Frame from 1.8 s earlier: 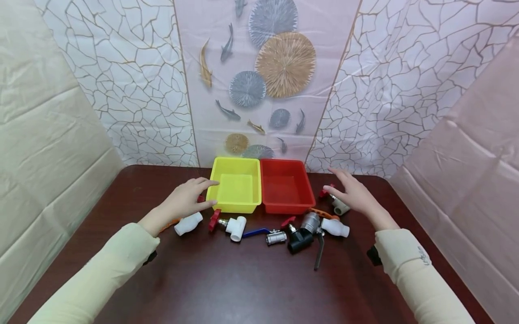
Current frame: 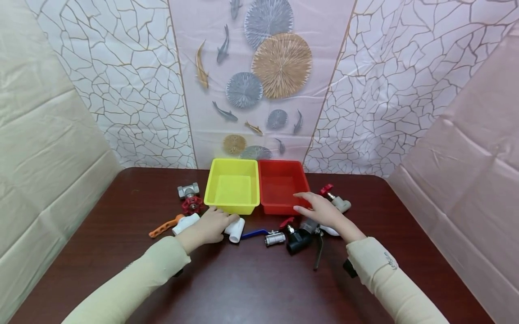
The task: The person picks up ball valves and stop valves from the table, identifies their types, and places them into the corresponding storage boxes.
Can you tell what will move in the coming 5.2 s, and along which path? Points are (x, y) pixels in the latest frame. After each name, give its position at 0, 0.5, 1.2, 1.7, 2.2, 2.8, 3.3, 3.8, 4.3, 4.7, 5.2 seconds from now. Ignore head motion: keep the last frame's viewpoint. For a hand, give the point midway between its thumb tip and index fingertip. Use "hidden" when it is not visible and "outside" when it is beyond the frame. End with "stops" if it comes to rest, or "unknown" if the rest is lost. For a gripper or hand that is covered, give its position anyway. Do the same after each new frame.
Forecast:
white stop valve with red handwheel: (230, 228) (229, 228) (230, 228) (231, 228) (232, 223) (225, 204) (229, 187) (232, 173) (233, 168) (235, 172) (236, 175)
left hand: (237, 225) (236, 225) (236, 226) (238, 229) (239, 225) (235, 206) (238, 187) (240, 174) (238, 169) (240, 173) (239, 177)
right hand: (299, 200) (303, 197) (311, 188) (290, 181) (284, 182) (271, 184) (262, 184) stops

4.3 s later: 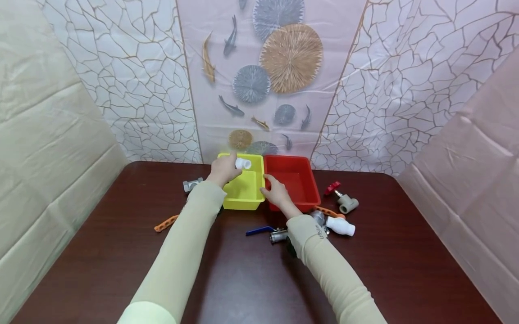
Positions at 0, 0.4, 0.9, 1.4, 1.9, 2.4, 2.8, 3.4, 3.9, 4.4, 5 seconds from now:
white stop valve with red handwheel: (238, 164) (241, 168) (242, 171) (241, 168) (243, 174) (237, 176) stops
left hand: (244, 165) (245, 169) (245, 174) (243, 171) (247, 173) (229, 163) (230, 166) (228, 164) (223, 164) (219, 172) (189, 196)
right hand: (267, 181) (267, 181) (267, 181) (267, 181) (266, 181) (266, 181) (266, 181) (266, 180) (267, 181) (266, 192) (239, 212)

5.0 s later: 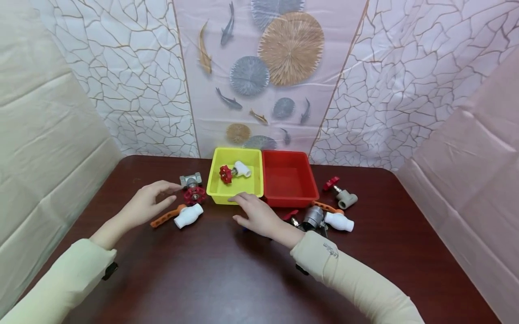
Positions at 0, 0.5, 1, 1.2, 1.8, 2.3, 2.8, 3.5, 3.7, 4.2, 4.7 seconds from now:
white ball valve with orange lever: (185, 214) (185, 214) (185, 214) (181, 218) (180, 218) (177, 220) (179, 222) (199, 223) (209, 218) (236, 205) (261, 196)
left hand: (186, 192) (170, 204) (152, 203) (144, 202) (139, 202) (141, 206) (142, 206) (150, 202) (159, 203) (196, 200) (225, 199)
right hand: (236, 209) (198, 216) (187, 215) (187, 217) (180, 219) (180, 222) (181, 224) (200, 223) (209, 217) (235, 200) (258, 190)

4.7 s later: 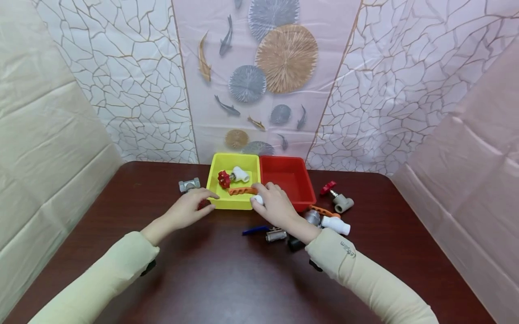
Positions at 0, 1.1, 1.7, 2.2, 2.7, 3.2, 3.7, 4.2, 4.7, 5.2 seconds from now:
white ball valve with orange lever: (257, 196) (281, 181) (287, 178) (286, 175) (282, 170) (280, 167) (280, 168) (279, 173) stops
left hand: (223, 202) (272, 192) stops
right hand: (256, 193) (281, 178) (287, 175) (287, 171) (285, 167) (284, 164) (286, 170) (283, 174) stops

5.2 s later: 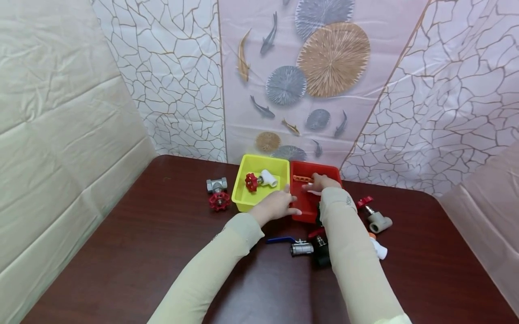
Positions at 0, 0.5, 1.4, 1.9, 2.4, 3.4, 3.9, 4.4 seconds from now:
left hand: (304, 204) (304, 204) (302, 208) (299, 207) (295, 212) (265, 197) (245, 192) (235, 191)
right hand: (313, 182) (315, 181) (323, 170) (331, 175) (333, 187) (343, 208) (344, 216) (345, 220)

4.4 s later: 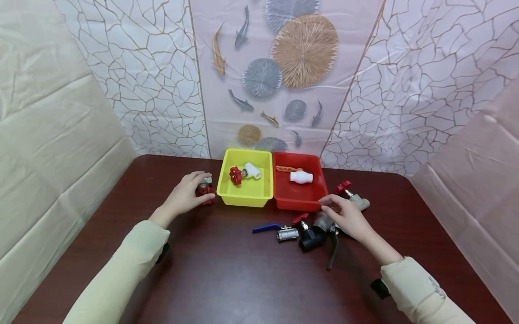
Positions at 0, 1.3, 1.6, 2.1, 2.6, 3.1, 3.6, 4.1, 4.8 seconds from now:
metal stop valve with red handwheel: (205, 186) (207, 184) (208, 185) (208, 185) (205, 185) (197, 186) (196, 182) (192, 176) (200, 167)
left hand: (219, 185) (221, 191) (220, 193) (219, 194) (217, 195) (208, 198) (207, 195) (204, 187) (212, 181)
right hand: (325, 205) (316, 207) (310, 204) (303, 199) (294, 191) (281, 185) (276, 178) stops

